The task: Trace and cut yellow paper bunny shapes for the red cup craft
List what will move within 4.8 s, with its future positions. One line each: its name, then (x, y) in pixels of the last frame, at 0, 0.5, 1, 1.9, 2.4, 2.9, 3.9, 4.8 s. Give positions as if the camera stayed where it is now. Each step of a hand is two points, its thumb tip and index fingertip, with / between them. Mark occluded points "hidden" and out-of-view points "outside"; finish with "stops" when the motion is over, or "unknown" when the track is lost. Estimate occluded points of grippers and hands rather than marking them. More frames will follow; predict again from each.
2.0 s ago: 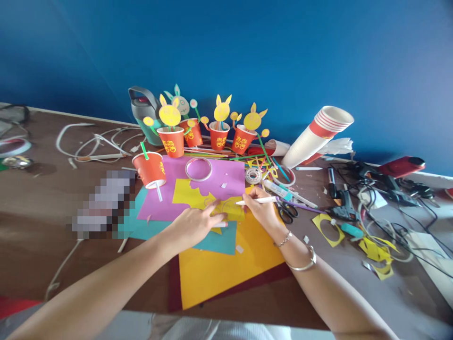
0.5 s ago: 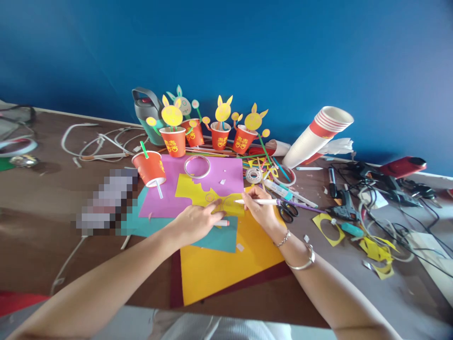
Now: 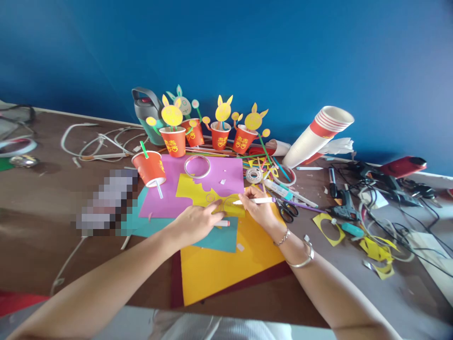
white marker with purple tip: (255, 201) (264, 196) (268, 200) (265, 187) (265, 193) (251, 201) (261, 195) (260, 195)
white marker with pink tip: (222, 223) (223, 223) (222, 216) (223, 220) (222, 220) (219, 216) (216, 210) (236, 215)
purple marker cap: hidden hidden hidden hidden (244, 198) (224, 206) (267, 202) hidden
left hand: (222, 222)/(221, 217) (219, 219)/(219, 216) (220, 217)/(217, 213) (219, 217)/(217, 215) (226, 218)/(224, 207) (219, 209)/(221, 207) (217, 210)/(218, 205) (223, 218)/(228, 217)
right hand: (239, 195)/(245, 202) (250, 189)/(249, 196) (256, 186)/(247, 186) (265, 190)/(257, 183) (246, 200)/(249, 187) (258, 194)/(248, 201) (251, 196)/(247, 190) (229, 221)/(232, 214)

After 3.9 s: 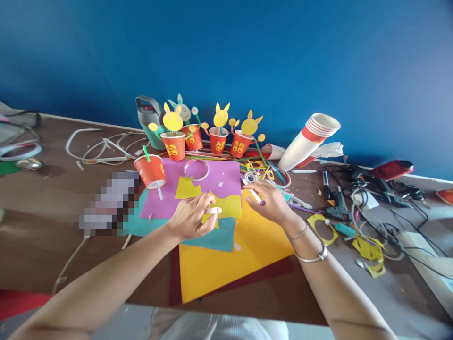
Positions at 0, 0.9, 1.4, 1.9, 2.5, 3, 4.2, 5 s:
white marker with pink tip: (214, 211) (232, 215) (237, 212) (244, 203) (250, 198) (246, 201) stops
left hand: (215, 210)/(216, 205) (220, 218)/(225, 217) (224, 217)/(227, 217) (227, 216)/(226, 205) (216, 219)/(220, 216) stops
right hand: (247, 198)/(244, 192) (226, 220)/(229, 214) (228, 213)/(234, 213) (248, 191)/(243, 195) (237, 192)/(241, 198) (232, 196)/(241, 205) stops

